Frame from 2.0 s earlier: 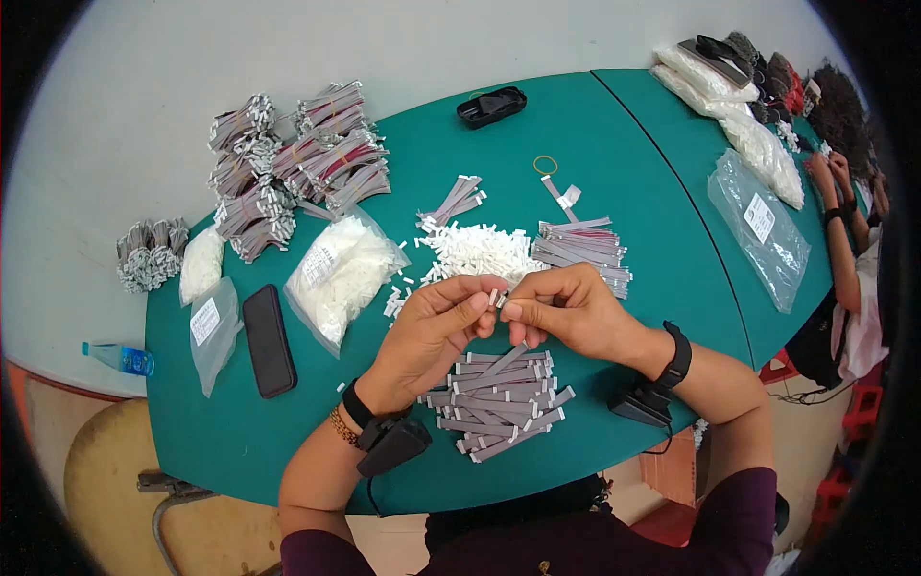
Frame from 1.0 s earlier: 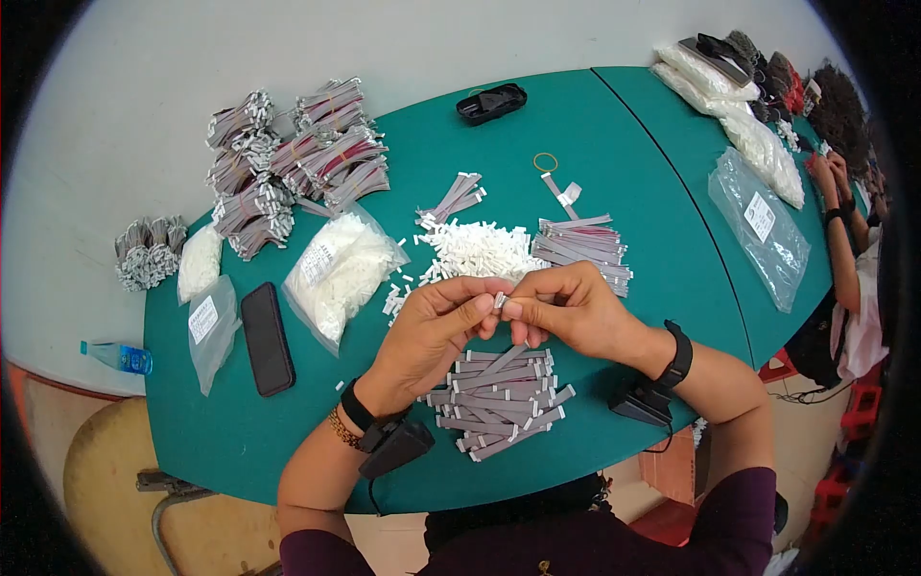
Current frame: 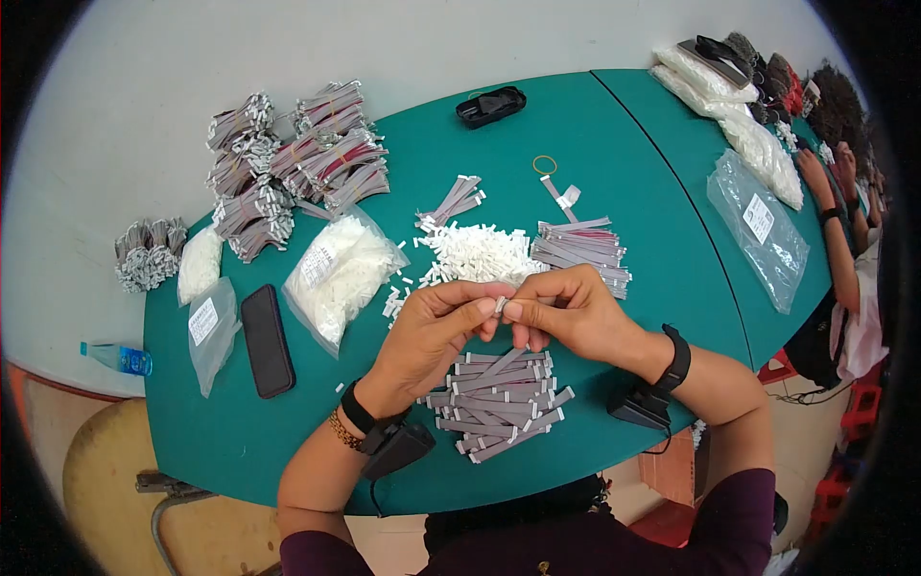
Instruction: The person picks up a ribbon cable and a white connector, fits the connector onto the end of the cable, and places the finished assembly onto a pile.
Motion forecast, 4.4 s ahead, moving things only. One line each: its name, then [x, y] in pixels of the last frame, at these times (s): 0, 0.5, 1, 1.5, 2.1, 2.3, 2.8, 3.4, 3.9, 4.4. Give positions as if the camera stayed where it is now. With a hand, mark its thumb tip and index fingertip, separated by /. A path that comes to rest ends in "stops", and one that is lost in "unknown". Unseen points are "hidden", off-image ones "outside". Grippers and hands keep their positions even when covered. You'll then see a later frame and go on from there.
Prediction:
grey ribbon cable: [505, 307] [507, 307] [507, 306] [506, 305] [505, 305] [504, 310] [515, 325] [516, 320] [523, 323] [532, 304]
small white connector: [499, 305] [499, 305] [501, 306] [501, 305] [501, 303] [500, 310] [505, 313] [512, 317] [519, 321] [529, 325]
left hand: [489, 307]/[508, 289] [490, 307]/[507, 291] [489, 308]/[508, 289] [496, 308]/[510, 288] [497, 300]/[496, 314] [498, 304]/[492, 319] [512, 318]/[500, 331] [507, 304]/[500, 326] [515, 312]/[506, 331] [488, 290]/[489, 316]
right hand: [513, 309]/[509, 327] [513, 309]/[511, 329] [514, 308]/[512, 328] [515, 309]/[520, 331] [511, 312]/[517, 331] [508, 317]/[517, 335] [518, 330]/[530, 348] [524, 322]/[528, 344] [530, 326]/[536, 348] [547, 285]/[540, 315]

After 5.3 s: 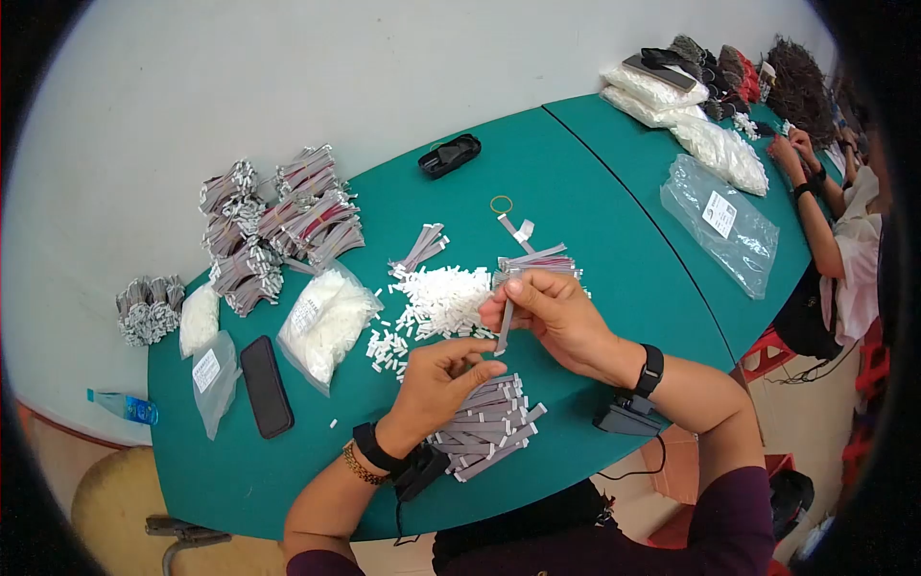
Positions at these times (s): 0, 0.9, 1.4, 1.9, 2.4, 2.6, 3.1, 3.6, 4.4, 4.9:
grey ribbon cable: [508, 312] [482, 335] [481, 337] [479, 338] [481, 335] [481, 335] hidden hidden [482, 333] [483, 336]
left hand: [493, 362]/[493, 348] [472, 343]/[474, 333] [469, 342]/[471, 335] [467, 342]/[471, 339] [471, 342]/[472, 335] [472, 343]/[475, 333] [473, 344]/[476, 337] [473, 338]/[475, 335] [447, 340]/[447, 331] [475, 350]/[476, 339]
right hand: [515, 281]/[495, 299] [489, 340]/[476, 356] [489, 340]/[478, 359] [489, 339]/[477, 359] [488, 341]/[476, 360] [488, 342]/[478, 361] [484, 348]/[479, 365] [485, 342]/[481, 354] [489, 331]/[484, 343] [493, 334]/[483, 344]

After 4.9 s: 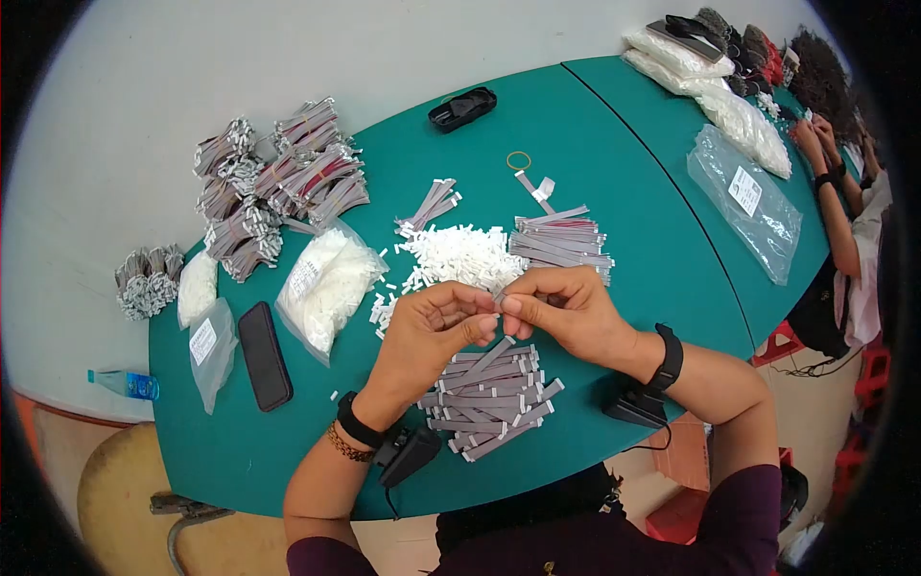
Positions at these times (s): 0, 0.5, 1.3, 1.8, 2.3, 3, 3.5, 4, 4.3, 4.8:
left hand: [492, 320]/[492, 307] [483, 310]/[490, 305] [480, 304]/[489, 295] [482, 305]/[489, 297] [481, 305]/[489, 298] [481, 305]/[491, 299] [486, 308]/[494, 302] stops
right hand: [513, 303]/[501, 313] [512, 309]/[497, 318] [505, 319]/[501, 330] stops

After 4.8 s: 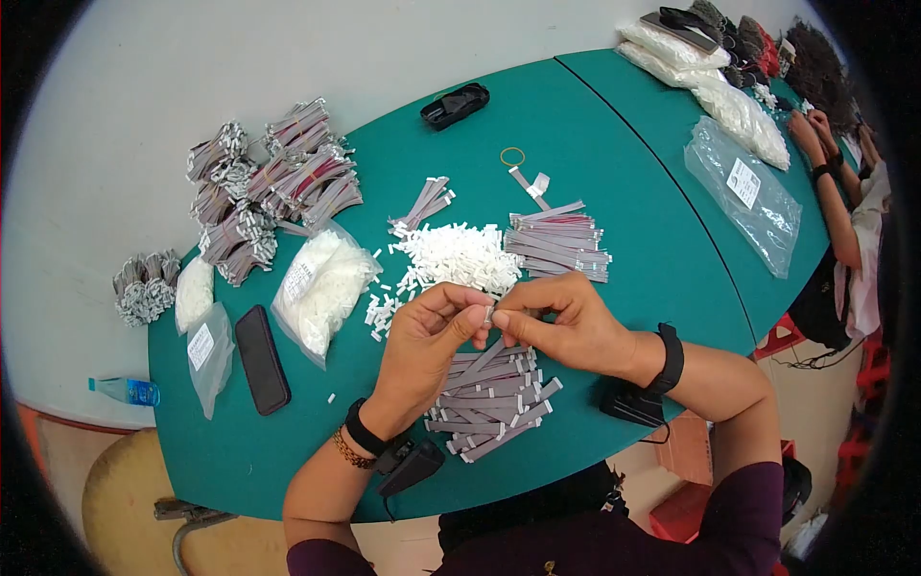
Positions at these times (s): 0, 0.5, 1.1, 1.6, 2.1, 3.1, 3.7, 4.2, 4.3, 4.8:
left hand: [481, 313]/[485, 303] [484, 315]/[486, 304] [487, 317]/[491, 307] [480, 305]/[486, 300] [485, 319]/[479, 338] stops
right hand: [503, 321]/[499, 333] [501, 319]/[503, 334] [501, 322]/[506, 331] [499, 318]/[505, 340] [503, 331]/[508, 347] [497, 339]/[512, 356] [501, 329]/[510, 343] [499, 336]/[513, 353] stops

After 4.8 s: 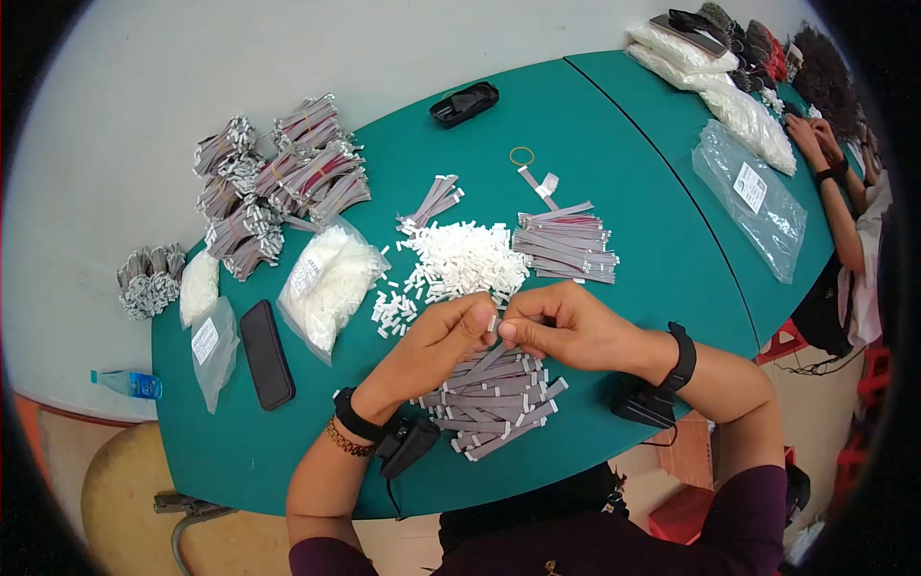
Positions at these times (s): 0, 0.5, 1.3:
grey ribbon cable: [498, 325] [491, 346] [481, 374]
small white connector: [492, 324] [471, 352] [440, 390]
left hand: [493, 314]/[488, 343] [499, 321]/[481, 347] [463, 364]/[432, 376]
right hand: [503, 330]/[519, 350] [506, 339]/[519, 358] [526, 300]/[542, 300]

